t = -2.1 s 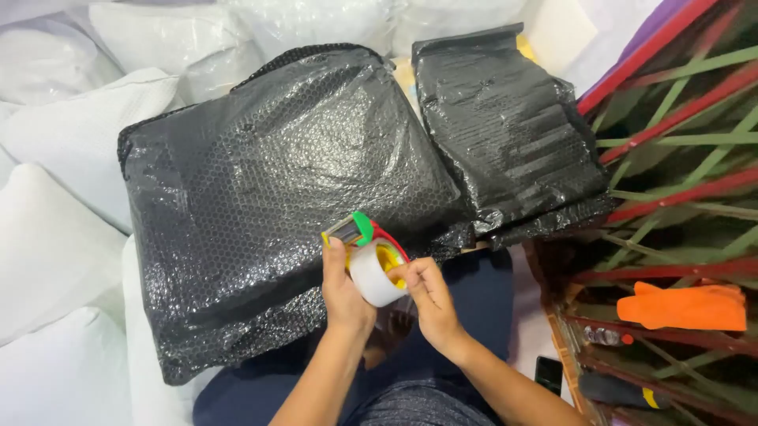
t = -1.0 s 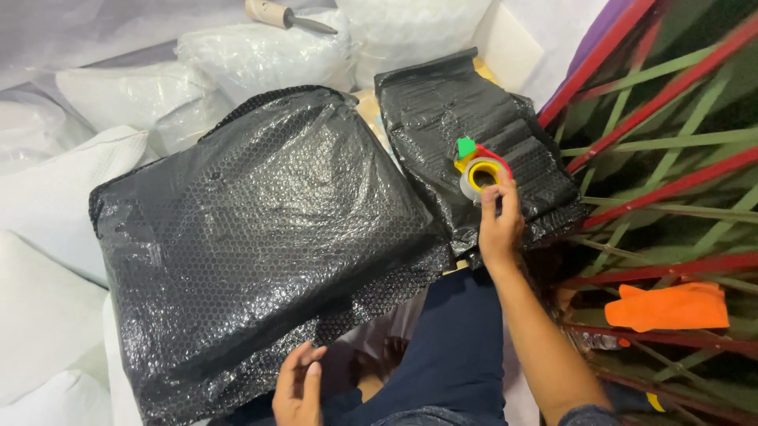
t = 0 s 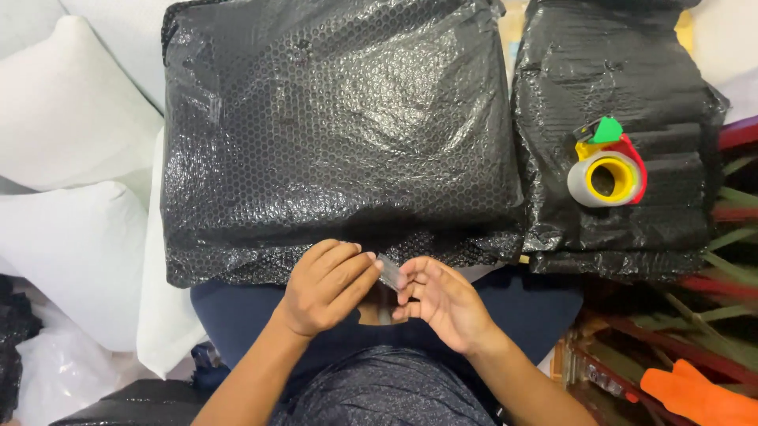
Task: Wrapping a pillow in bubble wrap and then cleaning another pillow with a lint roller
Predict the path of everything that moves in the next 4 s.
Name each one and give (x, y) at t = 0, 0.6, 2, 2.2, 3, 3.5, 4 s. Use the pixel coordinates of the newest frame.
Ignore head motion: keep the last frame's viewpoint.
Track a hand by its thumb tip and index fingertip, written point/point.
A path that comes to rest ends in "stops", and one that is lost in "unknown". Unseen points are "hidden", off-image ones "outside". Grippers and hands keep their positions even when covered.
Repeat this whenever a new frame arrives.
pillow wrapped in black bubble wrap: (341, 130) (341, 130) (285, 153) (284, 154) (284, 150) (286, 144) (278, 149)
small piece of clear tape: (390, 273) (389, 287) (379, 259) (371, 257) (371, 239) (378, 207) hidden
left hand: (374, 265)/(375, 266) (358, 288)/(350, 257) (316, 261)/(322, 256) (317, 259)/(322, 255) (320, 240)/(319, 242) (325, 230)/(322, 231) (327, 228)/(323, 230)
right hand: (430, 265)/(403, 272) (392, 289)/(397, 287) (379, 263)/(374, 264) (366, 258)/(363, 262) (373, 241)/(372, 238) (376, 224)/(380, 212) (337, 272)/(343, 269)

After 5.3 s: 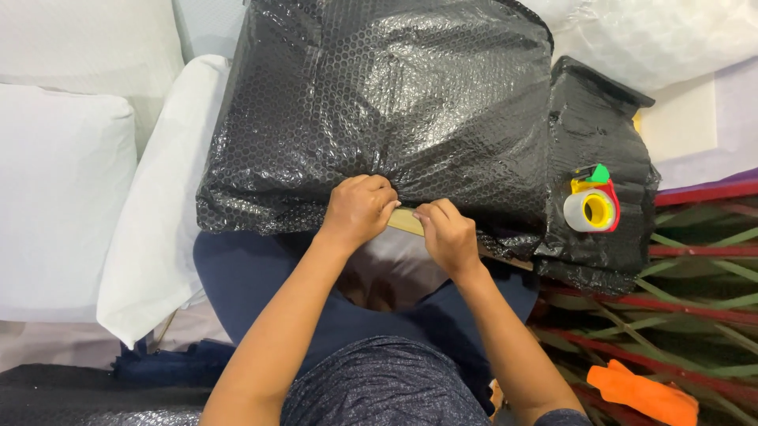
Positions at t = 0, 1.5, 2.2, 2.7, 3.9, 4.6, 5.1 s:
left hand: (394, 201)/(392, 201) (410, 209)/(396, 173) (406, 203)/(387, 151) (408, 201)/(388, 150) (403, 199)/(382, 151) (413, 213)/(419, 186) (480, 244)/(493, 227)
right hand: (417, 209)/(417, 212) (412, 199)/(419, 202) (413, 200)/(427, 203) (422, 201)/(446, 202) (523, 258)/(524, 257) (531, 269)/(529, 265) (543, 243)/(542, 241)

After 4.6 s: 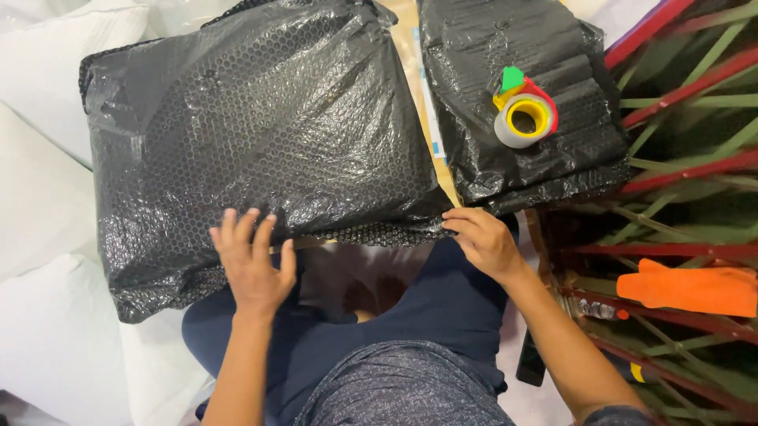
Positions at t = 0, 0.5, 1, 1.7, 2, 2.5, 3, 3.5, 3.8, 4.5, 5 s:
colorful tape dispenser with clear tape roll: (525, 112) (525, 112) (525, 112) (515, 111) (516, 112) (387, 250) (345, 306) (338, 321) (342, 321) (337, 331) (332, 331)
pillow wrapped in black bubble wrap: (258, 148) (252, 149) (255, 148) (247, 153) (248, 161) stops
left hand: (290, 240)/(272, 216) (372, 235)/(369, 214) (367, 226)/(366, 218) (386, 239)/(372, 214) (360, 243)/(355, 223) (372, 250)/(370, 212) (341, 322)/(318, 267) (314, 297)/(320, 275) (314, 295)/(320, 279) (314, 301)/(326, 294) (311, 308)/(323, 291)
right hand: (452, 228)/(446, 225) (441, 199)/(439, 197) (422, 178)/(434, 172) (526, 116)/(547, 82) (542, 112)/(541, 92) (395, 257)/(394, 222) (328, 292)/(335, 276) (329, 294)/(336, 292) (334, 290)/(341, 290) (334, 295)/(340, 297) (339, 292)/(346, 292)

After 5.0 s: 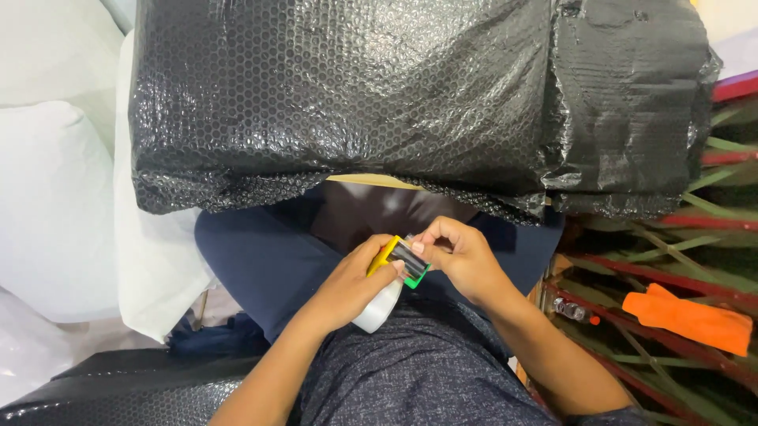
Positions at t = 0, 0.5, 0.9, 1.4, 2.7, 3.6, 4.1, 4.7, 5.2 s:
colorful tape dispenser with clear tape roll: (387, 284) (389, 289) (389, 291) (378, 293) (382, 291) (375, 283) (452, 221) (608, 157) (635, 142)
left hand: (405, 263)/(402, 244) (406, 261)/(403, 247) (409, 270)/(404, 254) (396, 275)/(396, 261) (404, 269)/(404, 256) (398, 260)/(408, 252) (445, 195)/(460, 182) (564, 193)/(538, 143) (423, 221)/(420, 200)
right hand: (412, 249)/(419, 250) (419, 248)/(427, 252) (418, 249)/(425, 254) (428, 259)/(409, 265) (411, 250)/(410, 253) (410, 244)/(411, 248) (543, 253)/(526, 248) (685, 187)/(678, 188) (678, 150)/(670, 153)

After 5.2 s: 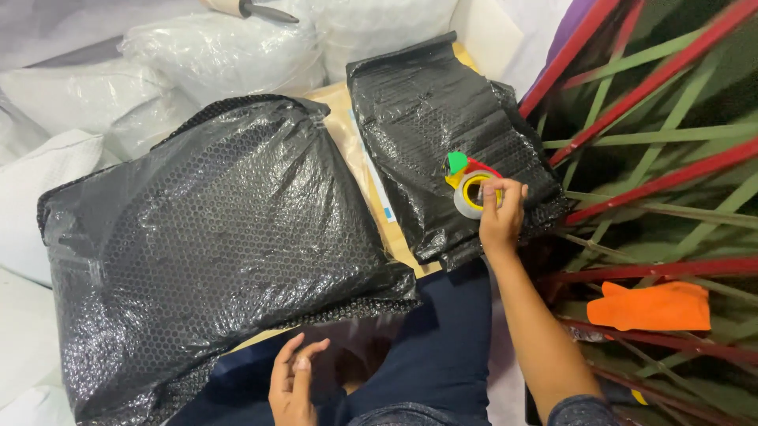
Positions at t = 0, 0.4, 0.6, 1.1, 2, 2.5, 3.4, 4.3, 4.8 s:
small piece of clear tape: hidden (381, 325) (372, 340) (342, 393) (424, 300) (410, 271) (392, 260) (378, 264) (385, 260)
left hand: (305, 358)/(303, 338) (382, 336)/(369, 310) (366, 339)/(372, 342) (329, 399)/(331, 314) (361, 304)/(368, 281) (393, 315)/(380, 274) (373, 274)/(364, 281) (379, 292)/(374, 269) (377, 292)/(368, 265)
right hand: (491, 188)/(492, 190) (389, 322)/(398, 313) (374, 342)/(386, 329) (360, 364)/(343, 366) (420, 301)/(432, 306) (406, 275)/(423, 265) (388, 265)/(407, 242) (371, 263)/(395, 241) (386, 256)/(397, 248)

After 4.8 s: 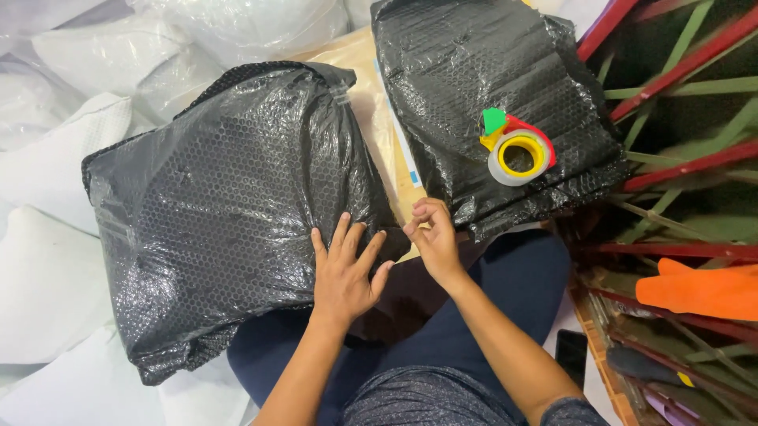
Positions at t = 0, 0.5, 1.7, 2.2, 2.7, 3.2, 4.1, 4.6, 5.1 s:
pillow wrapped in black bubble wrap: (239, 215) (237, 220) (233, 222) (230, 222) (231, 224) (231, 225) (231, 226) (227, 232) (218, 235)
small piece of clear tape: (405, 227) (393, 223) (384, 225) (385, 222) (384, 221) (389, 221) hidden hidden hidden
left hand: (393, 262)/(384, 233) (388, 257)/(382, 235) (387, 255)/(381, 234) (385, 256)/(386, 230) (386, 257)/(381, 226) (387, 257)/(379, 225) (386, 255)/(377, 222) (387, 254)/(377, 222) (386, 242)/(374, 206)
right hand: (405, 223)/(418, 215) (396, 224)/(399, 220) (384, 228)/(389, 221) (386, 225)/(392, 219) (387, 222)/(393, 216) (391, 220)/(394, 213) (393, 244)/(385, 222) (394, 246)/(386, 227) (397, 249)/(391, 219)

